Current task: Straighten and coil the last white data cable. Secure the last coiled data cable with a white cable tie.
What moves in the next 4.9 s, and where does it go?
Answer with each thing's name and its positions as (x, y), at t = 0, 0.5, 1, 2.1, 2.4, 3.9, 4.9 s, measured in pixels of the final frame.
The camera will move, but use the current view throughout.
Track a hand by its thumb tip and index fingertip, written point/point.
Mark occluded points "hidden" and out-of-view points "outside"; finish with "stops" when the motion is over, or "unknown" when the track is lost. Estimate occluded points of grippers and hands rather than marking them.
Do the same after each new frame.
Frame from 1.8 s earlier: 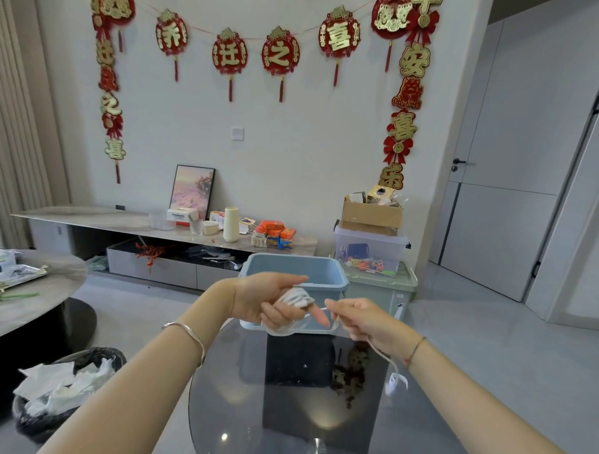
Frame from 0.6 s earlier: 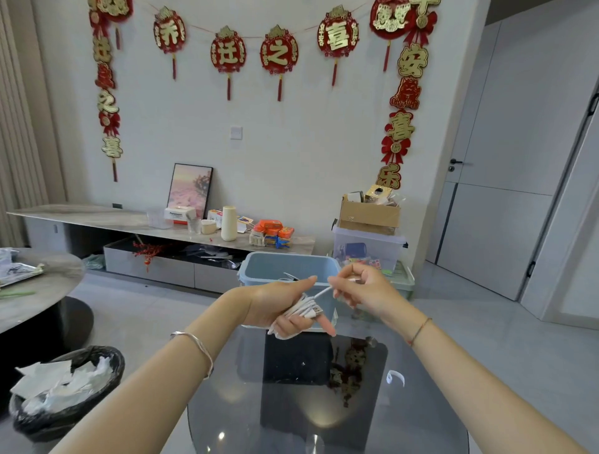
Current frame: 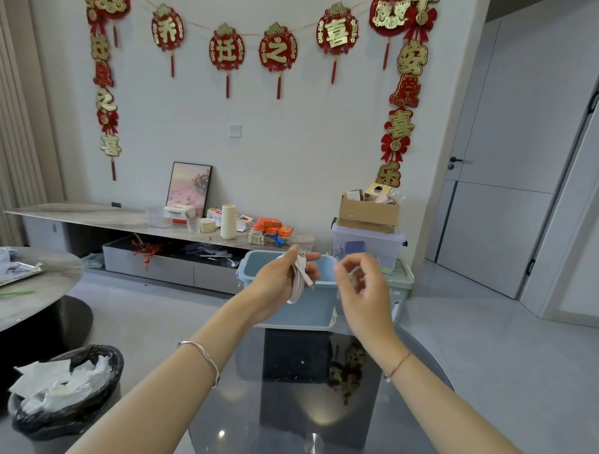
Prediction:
white data cable: (299, 276) (317, 308) (324, 326) (346, 377) (343, 369) (333, 371) (326, 368)
white cable tie: hidden hidden hidden (387, 381) (366, 363) (347, 351) (327, 352)
left hand: (297, 248)/(321, 259) (322, 270)/(343, 294) (325, 292)/(323, 315) (337, 355)/(342, 373) (334, 346)/(342, 359) (329, 348)/(336, 354) (319, 347)/(328, 353)
right hand: (334, 262)/(336, 268) (330, 273)/(302, 293) (331, 291)/(322, 313) (384, 375)/(383, 379) (368, 355)/(367, 353) (351, 352)/(348, 350) (330, 363)/(328, 350)

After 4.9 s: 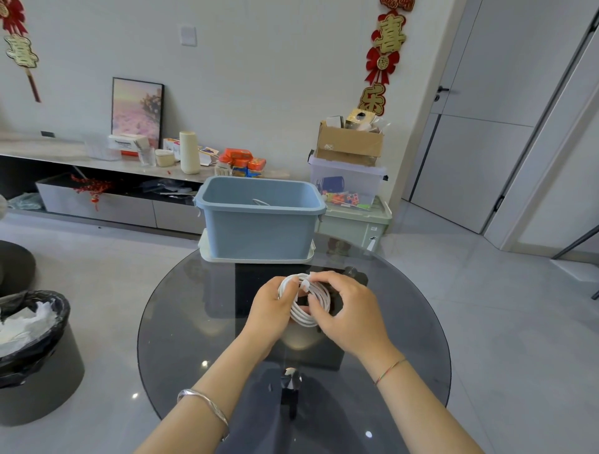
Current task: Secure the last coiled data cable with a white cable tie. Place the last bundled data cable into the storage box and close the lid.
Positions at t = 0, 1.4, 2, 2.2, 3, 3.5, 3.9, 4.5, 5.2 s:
white data cable: (305, 301) (312, 312) (319, 309) (318, 309) (319, 311) (303, 302) (288, 220) (262, 188) (274, 269)
white cable tie: (306, 283) (308, 286) (320, 286) (320, 287) (319, 289) (312, 282) (305, 215) hidden hidden
left hand: (297, 277)/(307, 284) (311, 285)/(328, 295) (322, 284)/(330, 289) (322, 286)/(325, 288) (318, 289)/(322, 289) (308, 280)/(309, 281) (283, 212)/(285, 212) (254, 193)/(251, 192) (243, 190)/(233, 170)
right hand: (310, 295)/(307, 280) (312, 291)/(307, 286) (324, 281)/(322, 282) (323, 282)/(321, 283) (321, 283)/(319, 279) (308, 283)/(305, 276) (301, 217)/(303, 218) (269, 193)/(270, 193) (283, 190)/(285, 178)

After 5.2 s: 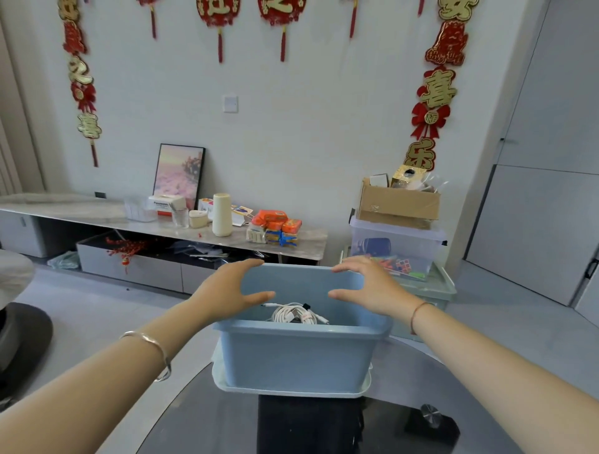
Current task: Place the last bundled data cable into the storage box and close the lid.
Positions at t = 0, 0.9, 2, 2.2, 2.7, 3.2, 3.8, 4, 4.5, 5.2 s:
blue plastic storage box: (301, 330) (316, 299) (331, 429) stops
white box lid with handle: (291, 390) (291, 390) (291, 390) (291, 390) (290, 349) (313, 306) (365, 249) (396, 305) outside outside
left hand: (273, 293)/(262, 260) (257, 263)/(235, 250) (235, 321)/(203, 302) (249, 284)/(218, 281) (277, 315)/(236, 311) (282, 264)/(246, 266) (254, 177)/(221, 170) (204, 158)/(224, 193) (199, 320)/(231, 324) (218, 443)/(224, 394)
right hand: (328, 292)/(330, 271) (384, 270)/(397, 245) (410, 363)/(421, 303) (343, 287)/(364, 267) (318, 324)/(347, 325) (351, 267)/(378, 273) (475, 189)/(478, 186) (555, 219)/(517, 224) outside/(539, 381) outside

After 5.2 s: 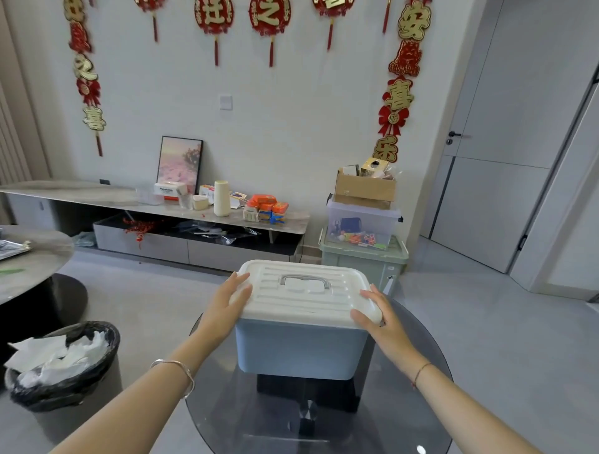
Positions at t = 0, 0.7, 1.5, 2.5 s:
left hand: (250, 287)/(250, 274) (344, 295)/(339, 277) (342, 299)/(336, 280) (245, 284)/(243, 294)
right hand: (352, 312)/(356, 290) (367, 295)/(375, 300) (371, 297)/(376, 281) (305, 293)/(308, 279)

